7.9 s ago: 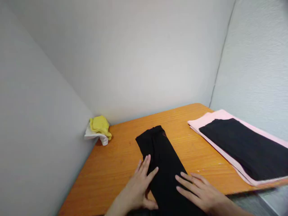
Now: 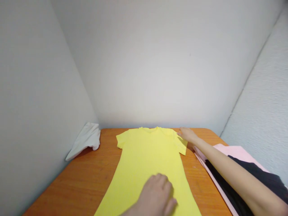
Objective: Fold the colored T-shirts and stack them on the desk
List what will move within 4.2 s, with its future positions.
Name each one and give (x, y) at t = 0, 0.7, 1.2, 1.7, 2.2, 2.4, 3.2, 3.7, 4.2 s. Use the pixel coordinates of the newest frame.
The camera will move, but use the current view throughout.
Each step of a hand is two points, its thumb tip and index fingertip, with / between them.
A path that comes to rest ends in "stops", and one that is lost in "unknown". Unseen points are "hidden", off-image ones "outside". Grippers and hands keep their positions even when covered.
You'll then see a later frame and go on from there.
yellow T-shirt: (151, 165) (155, 183) (141, 185) (137, 180) (137, 161) (136, 159) (137, 176) (133, 196) (139, 202)
right hand: (178, 135)/(179, 132) (172, 126)/(175, 128) (122, 123)/(124, 123) (125, 143)/(129, 136) (123, 145)/(128, 138) (123, 145)/(128, 137) outside/(110, 208) outside outside

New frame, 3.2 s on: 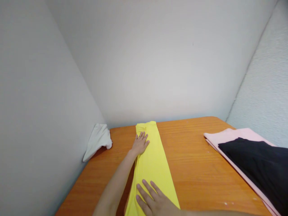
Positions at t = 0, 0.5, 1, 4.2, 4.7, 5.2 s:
yellow T-shirt: (152, 168) (152, 184) (161, 186) hidden (254, 154) (254, 154)
white T-shirt: (99, 140) (99, 140) (99, 140) (113, 153) (129, 176) (124, 185)
left hand: (149, 142)/(148, 135) outside (134, 213)/(134, 209) (126, 169)/(126, 164) (140, 181)/(133, 178) (149, 178)/(149, 181)
right hand: (145, 213)/(137, 198) outside outside unknown

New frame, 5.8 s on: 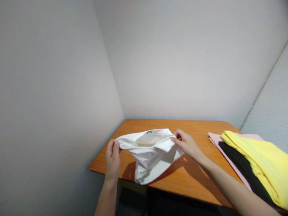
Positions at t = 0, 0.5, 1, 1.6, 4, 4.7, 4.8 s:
white T-shirt: (151, 153) (192, 132) (187, 146) (168, 144) (155, 149) (154, 145) (154, 145)
left hand: (119, 142)/(120, 145) (133, 113)/(133, 112) (138, 110)/(132, 108) (155, 132)/(151, 128) (134, 160)/(133, 164) (137, 124)/(134, 124) (139, 122)/(136, 122)

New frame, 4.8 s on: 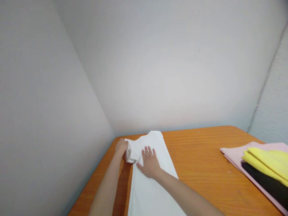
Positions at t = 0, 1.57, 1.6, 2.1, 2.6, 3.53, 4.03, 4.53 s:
black T-shirt: (269, 184) (269, 184) (269, 184) (269, 184) (269, 184) (269, 184) (269, 184) (169, 153)
yellow T-shirt: (270, 164) (270, 164) (270, 164) (270, 164) (270, 164) (270, 164) (270, 164) (189, 123)
white T-shirt: (153, 175) outside outside (165, 197) (202, 204) hidden hidden (156, 115)
pink T-shirt: (236, 155) (236, 155) (236, 155) (236, 155) (236, 155) (236, 155) (236, 155) (200, 140)
right hand: (136, 164)/(142, 151) outside outside (199, 215)/(202, 208) outside unknown

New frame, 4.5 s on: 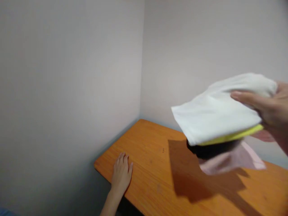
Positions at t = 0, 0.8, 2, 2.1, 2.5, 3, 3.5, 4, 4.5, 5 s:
black T-shirt: (211, 149) (150, 120) stops
yellow T-shirt: (234, 136) (149, 112) stops
white T-shirt: (220, 111) (135, 122) stops
pink T-shirt: (234, 159) (161, 125) outside outside outside outside outside hidden hidden (222, 187)
left hand: (130, 161)/(128, 156) (130, 163)/(128, 157) (154, 168)/(152, 166) (173, 175)/(171, 178) (205, 189)/(199, 189) outside/(230, 195) (220, 150)/(207, 133) unknown
right hand: (231, 98)/(234, 95) (159, 117)/(162, 120) unknown

